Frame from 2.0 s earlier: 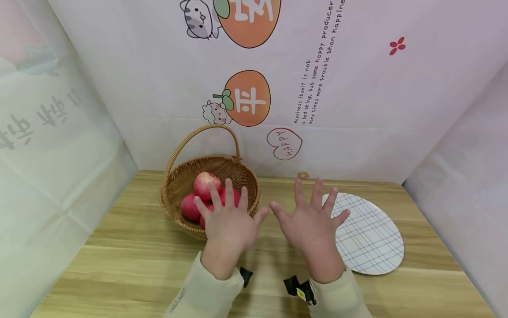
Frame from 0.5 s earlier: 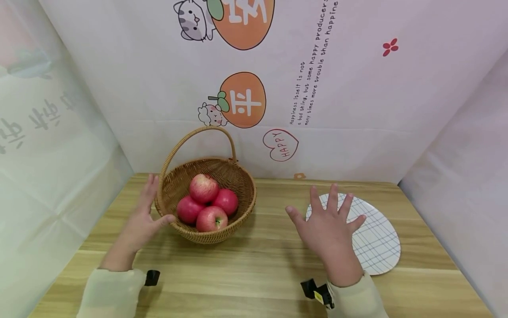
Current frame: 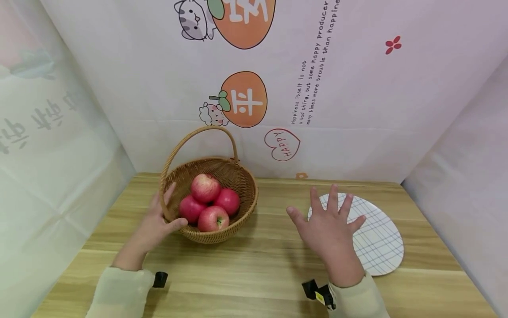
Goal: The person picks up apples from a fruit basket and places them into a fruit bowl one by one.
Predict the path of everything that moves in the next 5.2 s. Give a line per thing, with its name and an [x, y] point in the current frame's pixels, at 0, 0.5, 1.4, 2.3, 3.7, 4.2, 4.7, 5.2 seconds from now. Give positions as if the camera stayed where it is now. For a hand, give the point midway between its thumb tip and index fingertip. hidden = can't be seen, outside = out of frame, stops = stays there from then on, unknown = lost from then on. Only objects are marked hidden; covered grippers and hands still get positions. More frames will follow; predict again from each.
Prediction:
wicker basket with handle: [209, 198] [209, 198] [212, 199] [223, 202] [232, 202] stops
left hand: [187, 201] [187, 203] [189, 207] [202, 211] [212, 208] stops
right hand: [306, 197] [305, 198] [302, 200] [309, 196] [288, 173] [265, 171] [246, 176] [236, 182]

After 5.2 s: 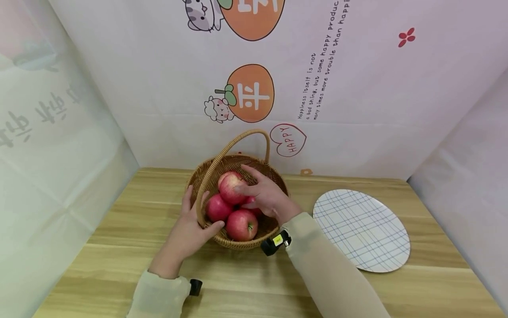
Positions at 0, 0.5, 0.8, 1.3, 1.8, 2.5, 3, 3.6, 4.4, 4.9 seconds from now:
red-yellow apple: [232, 187] [233, 188] [233, 189] [241, 185] [249, 180] [274, 177] [314, 175] [345, 184] [364, 207] [362, 203]
right hand: [242, 178] [234, 182] [234, 184] [243, 179] [252, 171] [279, 166] [319, 164] [351, 175] [366, 200] [362, 198]

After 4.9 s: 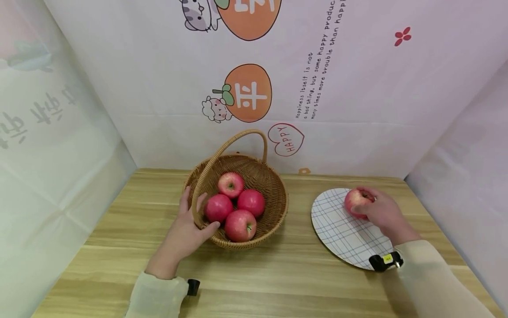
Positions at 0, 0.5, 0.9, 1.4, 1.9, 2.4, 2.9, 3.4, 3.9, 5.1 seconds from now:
right hand: [359, 197] [353, 194] [352, 191] [354, 190] [369, 170] [326, 168] [277, 183] [261, 181] [261, 186] [256, 199]

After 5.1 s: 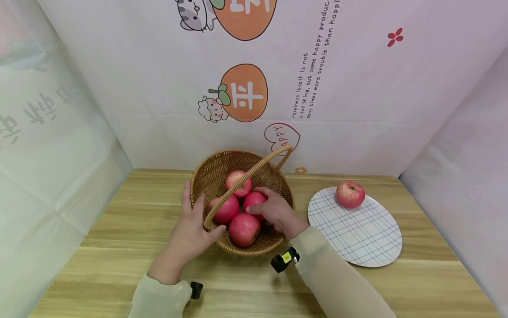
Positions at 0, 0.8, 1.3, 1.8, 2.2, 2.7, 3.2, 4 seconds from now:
deep red apple: [256, 204] [256, 196] [255, 192] [253, 187] [254, 185] [257, 183] [264, 183] [312, 184]
right hand: [254, 199] [258, 191] [256, 189] [255, 184] [256, 182] [258, 181] [268, 182] [314, 184]

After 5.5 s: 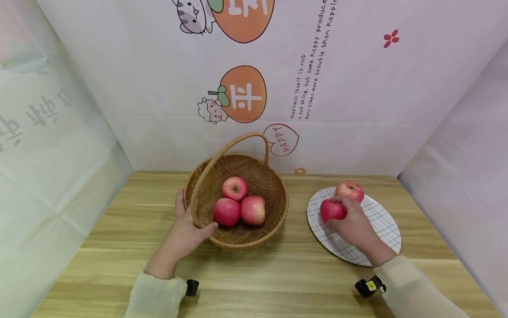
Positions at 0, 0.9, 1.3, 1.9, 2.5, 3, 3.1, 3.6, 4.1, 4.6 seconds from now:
right hand: [335, 210] [331, 209] [330, 207] [333, 204] [341, 190] [335, 177] [333, 175] [306, 173] [275, 179] [261, 185]

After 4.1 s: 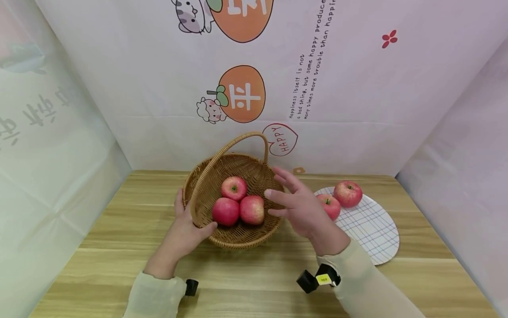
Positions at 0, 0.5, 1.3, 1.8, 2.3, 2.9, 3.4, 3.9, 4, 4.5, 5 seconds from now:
red apple with yellow patch: [252, 209] [252, 209] [256, 212] [256, 213] [255, 215] [251, 218] [250, 207] [252, 205] [253, 205] [261, 205] [289, 205]
right hand: [274, 179] [260, 185] [256, 199] [255, 204] [252, 211] [250, 216] [250, 203] [251, 201] [253, 201] [263, 201] [291, 201]

